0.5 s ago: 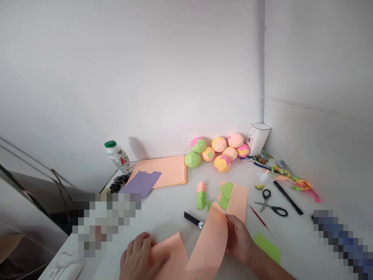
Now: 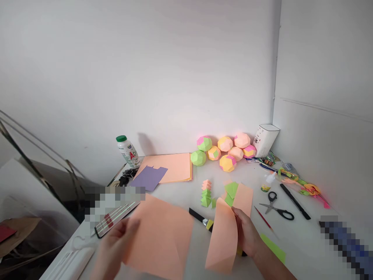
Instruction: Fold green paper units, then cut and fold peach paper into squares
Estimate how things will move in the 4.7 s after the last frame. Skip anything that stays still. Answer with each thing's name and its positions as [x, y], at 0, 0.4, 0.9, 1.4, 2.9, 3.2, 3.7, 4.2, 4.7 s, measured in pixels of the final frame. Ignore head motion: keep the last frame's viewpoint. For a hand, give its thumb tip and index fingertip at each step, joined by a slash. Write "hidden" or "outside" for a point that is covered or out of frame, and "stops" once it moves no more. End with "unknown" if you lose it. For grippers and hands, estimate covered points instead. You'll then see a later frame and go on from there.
large peach paper sheet: [160, 236] [156, 164] [164, 172] stops
peach paper strip: [223, 237] [227, 235] [244, 219] [243, 219] [249, 218] [240, 235] outside outside [258, 243]
peach paper strip: [243, 201] [243, 201] [243, 201] [243, 201] [243, 201] [220, 231] [195, 267] [197, 257] [198, 269]
black and yellow utility knife: [209, 225] [209, 225] [225, 238] [225, 242] [167, 199] stops
left hand: [136, 220]/[137, 224] [145, 158]/[141, 157] [219, 264]/[233, 235] [221, 262]/[238, 247] [169, 205]/[175, 199] [196, 248]/[199, 217] [197, 271]/[213, 246] [203, 248]/[207, 257] [204, 245]/[209, 250]
right hand: [230, 207]/[227, 213] [234, 206]/[232, 213] [256, 191]/[252, 201] [245, 203]/[252, 200] [252, 197]/[253, 187] [251, 218]/[245, 214] [218, 249]/[220, 258] [274, 273]/[263, 248] [269, 222]/[264, 225]

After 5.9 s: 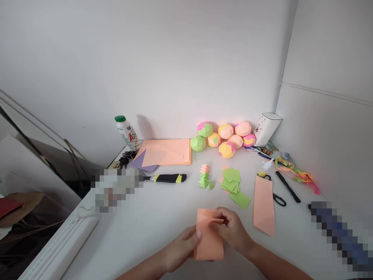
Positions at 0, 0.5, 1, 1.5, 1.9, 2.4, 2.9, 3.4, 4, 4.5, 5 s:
peach paper strip: [209, 235] [209, 239] [209, 240] [209, 241] [209, 241] [209, 241] [212, 238] [214, 243] [215, 244] stops
left hand: [203, 229]/[220, 230] [210, 234]/[216, 224] [211, 235]/[216, 224] [210, 234]/[215, 224] [210, 233]/[216, 227] [210, 232]/[216, 226] [202, 240]/[202, 225] [197, 239]/[206, 240] [195, 242]/[207, 233] stops
right hand: [210, 222]/[217, 226] [210, 224]/[210, 221] [209, 225]/[209, 222] [211, 219]/[209, 222] [211, 220]/[210, 225] [211, 219]/[209, 218] [211, 217]/[208, 214] [213, 221]/[205, 216] [214, 221]/[205, 219] stops

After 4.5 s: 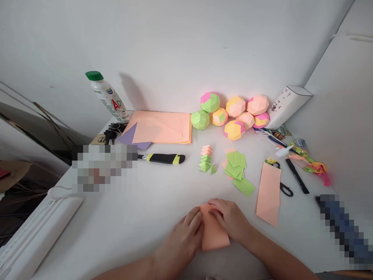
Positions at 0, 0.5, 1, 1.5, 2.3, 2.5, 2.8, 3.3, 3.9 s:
left hand: [195, 229]/[205, 223] [195, 230]/[205, 223] [196, 230]/[204, 225] [196, 229]/[206, 223] [201, 225]/[203, 226] [202, 226]/[203, 228] [203, 227]/[203, 229] [203, 222]/[205, 224] [209, 242]/[212, 220]
right hand: [214, 209]/[206, 206] [215, 210]/[207, 206] [214, 210]/[207, 207] [215, 209]/[206, 206] [218, 207]/[212, 200] [223, 217]/[216, 211] [219, 239]/[212, 223] stops

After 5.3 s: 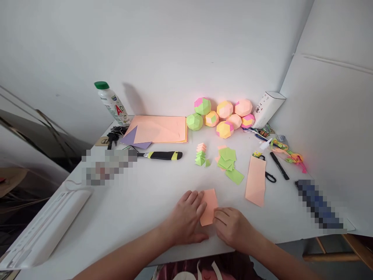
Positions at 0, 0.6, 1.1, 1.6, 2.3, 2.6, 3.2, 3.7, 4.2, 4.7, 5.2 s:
peach paper strip: [209, 207] [204, 201] [207, 207] [211, 210] [213, 209] [210, 206] [210, 213] [201, 207] [204, 211] [204, 208] [201, 203]
left hand: [208, 234]/[205, 207] [201, 209]/[200, 215] [202, 217]/[206, 222] [199, 228]/[202, 234] [202, 225]/[202, 232] [201, 222]/[203, 230] [207, 214]/[211, 209] [200, 200]/[203, 206] [195, 206]/[199, 208] [192, 209]/[195, 211] [188, 210]/[202, 189]
right hand: [217, 221]/[216, 227] [212, 205]/[208, 212] [215, 211]/[211, 218] [226, 219]/[220, 228] [222, 206]/[220, 213] [218, 196]/[215, 202] [216, 192]/[212, 193] [214, 212]/[203, 210] [213, 217]/[206, 211] [214, 214]/[211, 220] [207, 200]/[208, 208]

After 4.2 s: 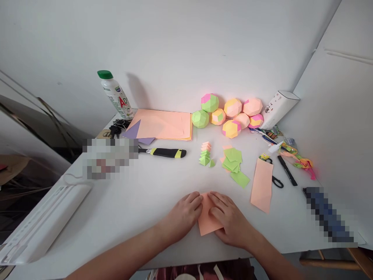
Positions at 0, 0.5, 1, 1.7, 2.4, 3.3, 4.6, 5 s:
peach paper strip: [207, 215] [207, 211] [205, 206] [203, 202] [204, 197] [197, 223] [195, 208] [192, 207]
left hand: [198, 209]/[202, 210] [196, 211]/[198, 213] [191, 212]/[207, 192] [193, 211]/[204, 188] [195, 185]/[191, 191] [200, 196]/[192, 207] [190, 217]/[192, 223] [183, 213]/[186, 204]
right hand: [217, 222]/[209, 215] [218, 219]/[215, 224] [212, 203]/[212, 212] [213, 193]/[207, 199] [225, 203]/[216, 204] [209, 225]/[203, 226] [204, 207]/[203, 212] [201, 197]/[198, 203]

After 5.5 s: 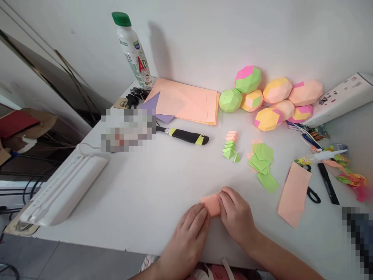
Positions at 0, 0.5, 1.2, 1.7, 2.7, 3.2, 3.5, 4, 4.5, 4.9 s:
peach paper strip: [211, 205] [210, 205] [214, 204] [213, 205] [213, 204] [228, 219] [237, 220] [233, 214] [247, 208] [205, 173]
left hand: [202, 228]/[215, 215] [203, 228]/[210, 214] [214, 233]/[211, 212] [211, 234]/[211, 216] [202, 221]/[211, 213] [223, 215]/[218, 228] [233, 215]/[224, 227] [231, 208]/[227, 215] [226, 192]/[218, 194] [201, 173]/[195, 179]
right hand: [223, 197]/[216, 200] [222, 196]/[216, 198] [227, 203]/[221, 199] [226, 207]/[219, 198] [221, 214]/[221, 221] [237, 216]/[232, 223] [248, 211]/[245, 219] [242, 212]/[238, 223] [256, 200]/[256, 210] [276, 181]/[265, 179]

